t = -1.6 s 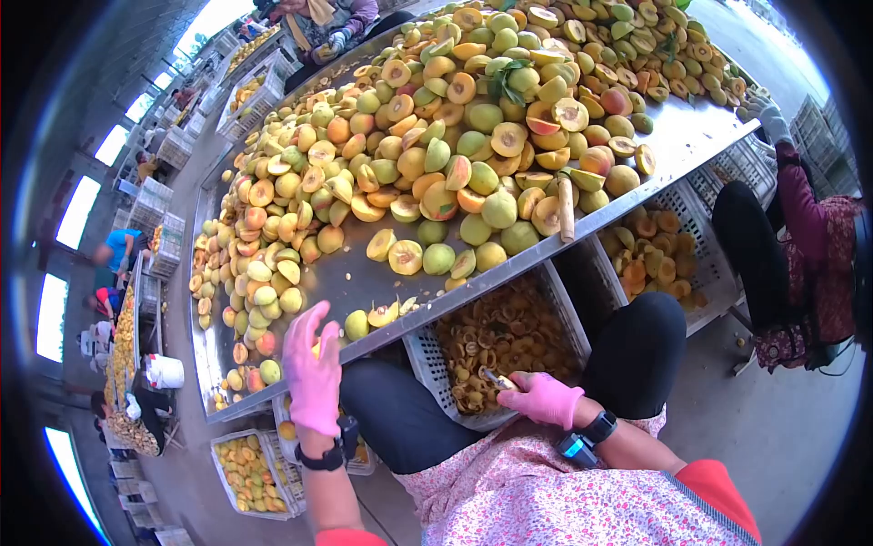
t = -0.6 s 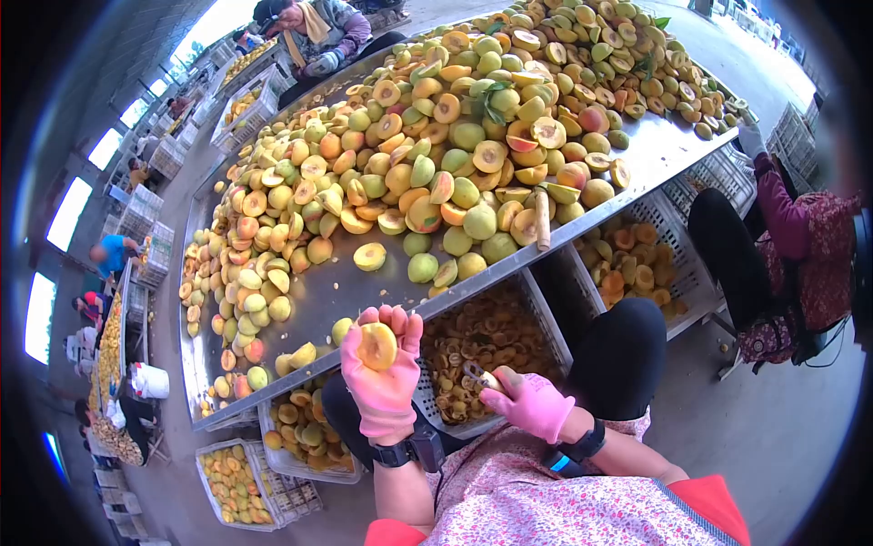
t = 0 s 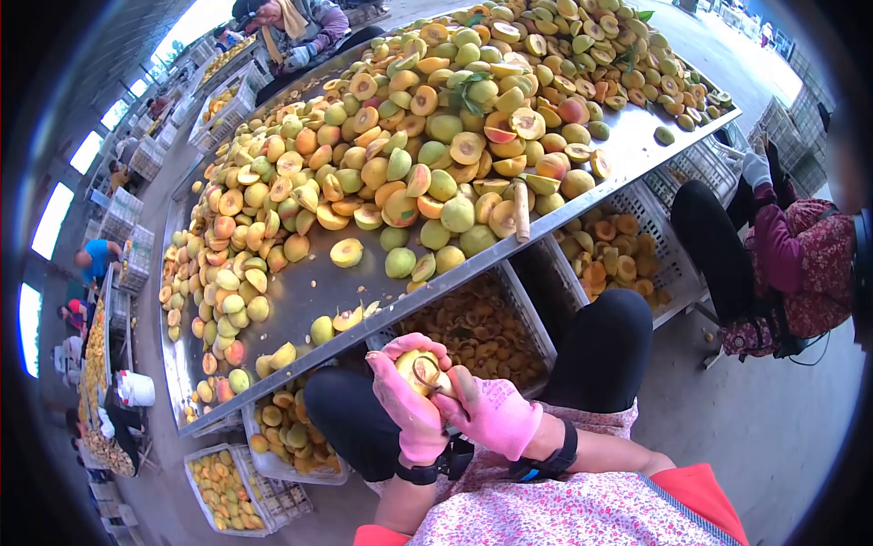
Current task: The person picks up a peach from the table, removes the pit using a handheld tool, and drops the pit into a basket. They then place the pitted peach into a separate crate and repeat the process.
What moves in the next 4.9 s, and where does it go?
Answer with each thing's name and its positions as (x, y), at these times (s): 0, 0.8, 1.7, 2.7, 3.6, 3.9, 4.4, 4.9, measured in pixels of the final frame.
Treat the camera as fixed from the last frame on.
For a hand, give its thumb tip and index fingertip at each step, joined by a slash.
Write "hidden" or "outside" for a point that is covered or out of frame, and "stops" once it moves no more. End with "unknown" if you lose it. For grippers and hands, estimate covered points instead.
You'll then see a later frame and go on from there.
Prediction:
wooden-handled pitting tool: (438, 379) (440, 393) (473, 376) (464, 386) (445, 400) (446, 406) (441, 402) (439, 398)
yellow peach half: (416, 370) (424, 369) (290, 410) hidden hidden hidden hidden hidden
yellow peach half: (346, 253) (346, 253) (346, 253) (269, 319) (416, 396) (419, 400) (421, 397) (421, 386)
left hand: (366, 354)/(421, 347) (375, 346)/(438, 363) (262, 389)/(295, 395) (247, 298)/(281, 290) (381, 384)/(423, 371) (388, 389)/(416, 371) (400, 396)/(412, 369) (406, 392)/(414, 365)
right hand: (436, 404)/(451, 386) (436, 405)/(446, 406) (477, 399)/(466, 399) (468, 398)/(467, 407) (448, 416)/(459, 409) (450, 420)/(462, 412) (441, 421)/(456, 411) (437, 419)/(450, 410)

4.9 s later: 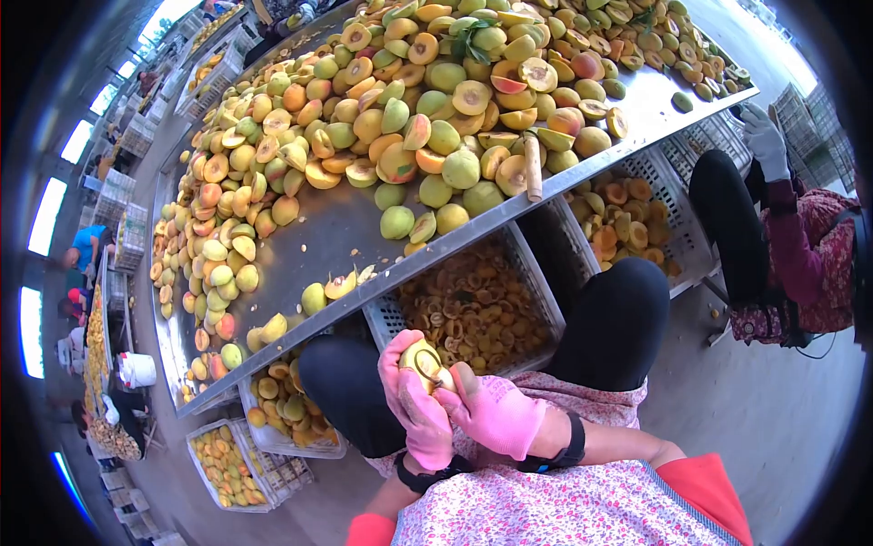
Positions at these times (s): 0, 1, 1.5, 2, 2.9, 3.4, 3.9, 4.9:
wooden-handled pitting tool: (441, 375) (434, 401) (445, 405) (469, 318) (494, 318) (438, 388) (461, 391) (405, 396)
yellow peach half: (420, 363) (423, 391) (406, 365) (411, 374) (416, 375) (423, 376) (295, 429) hidden
left hand: (403, 372)/(412, 340) (392, 366)/(437, 378) (351, 349)/(415, 333) (381, 364)/(408, 334) (378, 354)/(420, 345) (393, 361)/(424, 350) (262, 420)/(290, 406) (299, 374)/(263, 358)
right hand: (438, 399)/(452, 388) (437, 410)/(449, 434) (455, 417)/(454, 431) (462, 344)/(468, 317) (479, 345)/(491, 320) (441, 399)/(442, 413) (472, 387)/(465, 416) (401, 390)/(414, 405)

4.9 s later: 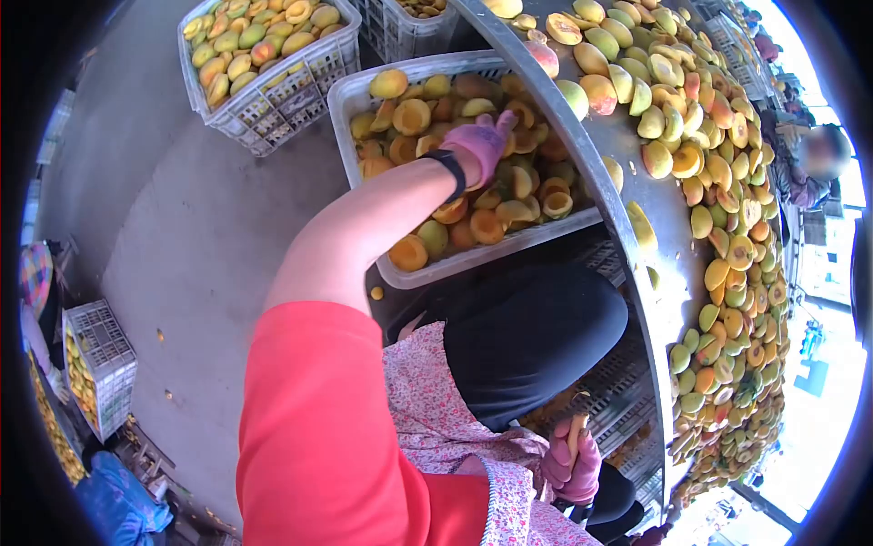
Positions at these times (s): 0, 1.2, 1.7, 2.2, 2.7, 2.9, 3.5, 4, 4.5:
wooden-handled pitting tool: (577, 427) (584, 402) (579, 397) (588, 413) (593, 430) (599, 429) (595, 429) (585, 427) (578, 414)
left hand: (485, 174)/(504, 113) (551, 139)/(546, 115) (463, 116)/(472, 91) (469, 233)/(489, 201) (441, 172)/(441, 146) (370, 152)/(368, 110) (493, 117)/(487, 104) (568, 116)/(567, 97) (592, 203)/(609, 186)
right hand: (593, 432)/(562, 432) (601, 397)/(571, 399) (593, 395)/(565, 397) (599, 416)/(573, 413) (605, 436)/(579, 431) (608, 436)/(584, 430) (607, 426)/(582, 425) (600, 420)/(575, 421) (593, 415)/(566, 413)

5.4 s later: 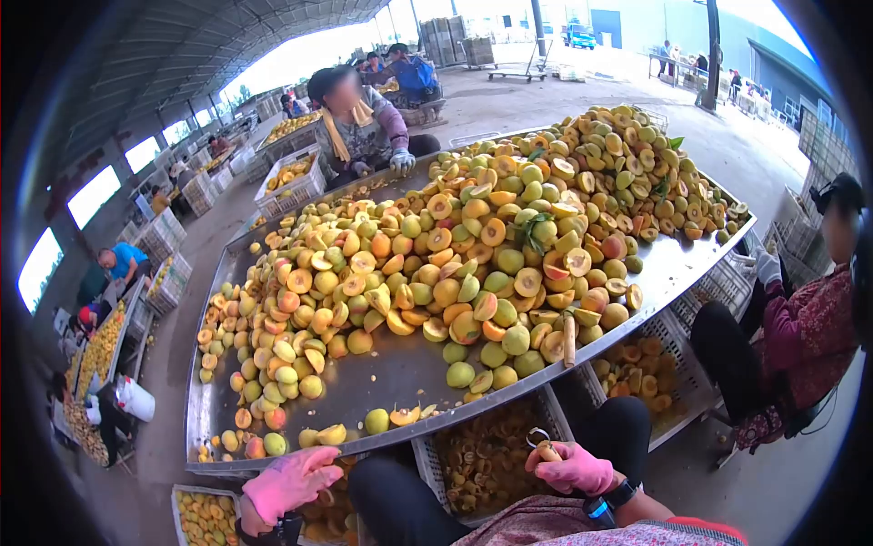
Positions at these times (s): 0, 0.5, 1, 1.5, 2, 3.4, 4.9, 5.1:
wooden-handled pitting tool: (544, 448) (570, 419) (551, 429) (535, 422) (523, 428) (529, 453) (514, 459) (508, 456)
orange peach half: hidden hidden hidden hidden hidden (420, 277) (503, 479) (499, 482)
left hand: (341, 471)/(336, 457) (476, 240)/(451, 220) (444, 303)/(440, 290) (325, 239)/(312, 245) (352, 278)/(345, 288) (430, 280)/(413, 264) (498, 460)/(513, 454) (501, 465)/(508, 461)
right hand: (535, 471)/(529, 468) (560, 441)/(555, 439) (538, 446)/(535, 441) (519, 435)/(518, 432) (511, 446)/(510, 443) (520, 466)/(515, 464) (510, 477)/(512, 460) (504, 473)/(514, 461)

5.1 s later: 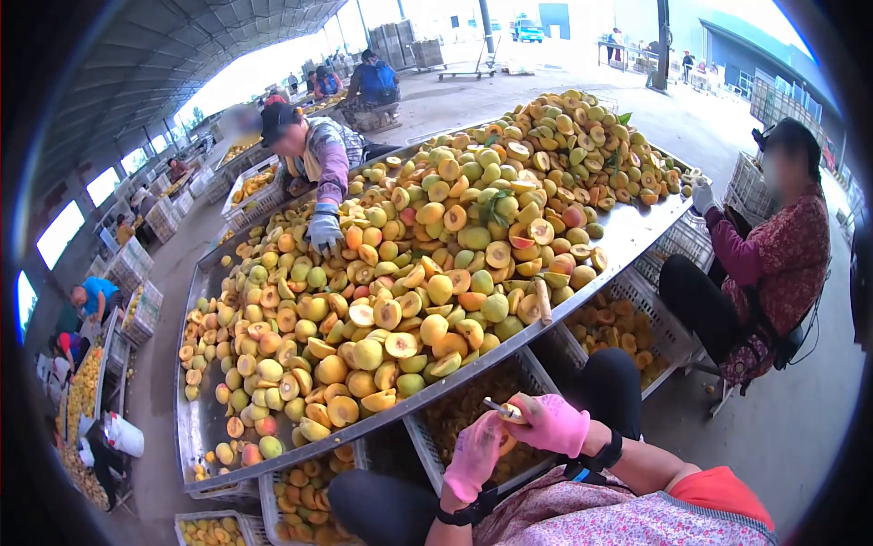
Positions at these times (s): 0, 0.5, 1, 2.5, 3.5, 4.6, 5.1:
wooden-handled pitting tool: (506, 411) (546, 372) (504, 418) (489, 420) (486, 422) (489, 431) (505, 428)
orange peach half: (502, 438) (482, 410) (484, 406) (474, 403) (471, 405) (479, 407) (498, 406)
left hand: (501, 419)/(506, 418) (457, 403)/(482, 386) (454, 391)/(475, 380) (442, 389)/(470, 387) (437, 393)/(466, 388) (457, 402)/(482, 398) (470, 391)/(499, 390)
right hand: (505, 428)/(513, 415) (535, 394)/(544, 387) (507, 435)/(515, 419) (484, 436)/(494, 425) (484, 439)/(495, 428) (485, 446)/(498, 459) (512, 443)/(519, 453)

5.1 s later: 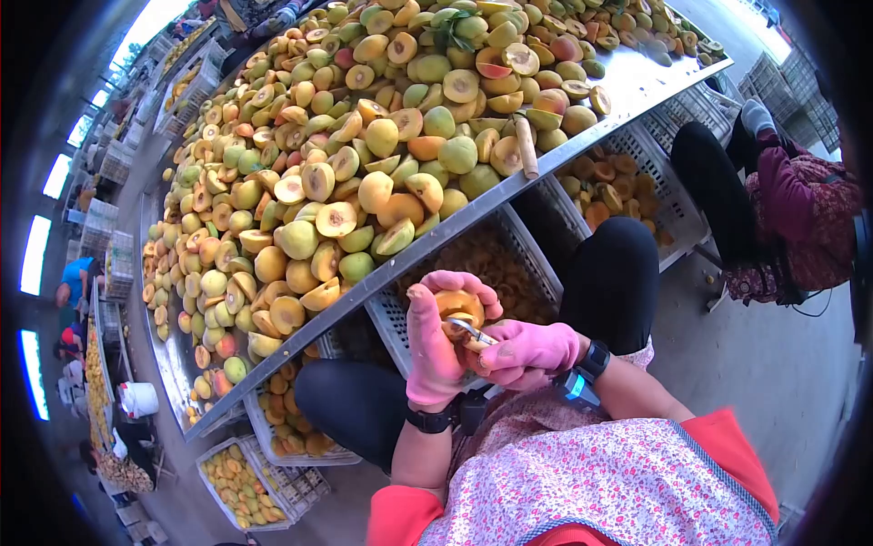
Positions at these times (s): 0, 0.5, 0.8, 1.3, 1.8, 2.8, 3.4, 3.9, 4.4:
wooden-handled pitting tool: (473, 334) (490, 332) (483, 334) (476, 346) (486, 341) (480, 327) (501, 326) (481, 342) (480, 360)
orange peach half: (458, 313) (396, 344) (297, 447) (309, 444) (271, 458) hidden hidden hidden hidden
pale yellow-green peach half: (299, 239) (299, 239) (299, 239) (299, 239) (299, 239) (292, 237) (461, 308) (463, 329) (463, 343)
left hand: (414, 296)/(461, 285) (356, 331)/(388, 302) (265, 453)/(282, 416) (295, 454)/(298, 437) (264, 458)/(251, 450) (315, 240)/(291, 231) (422, 285)/(468, 279) (429, 317)/(461, 306) (431, 326)/(464, 323)
right hand: (482, 358)/(493, 368) (487, 350)/(494, 347) (481, 353)/(492, 352) (474, 363)/(483, 361) (483, 358)/(494, 354) (482, 347)/(486, 335) (502, 348)/(511, 330) (478, 365)/(496, 352) (477, 378)/(486, 377)

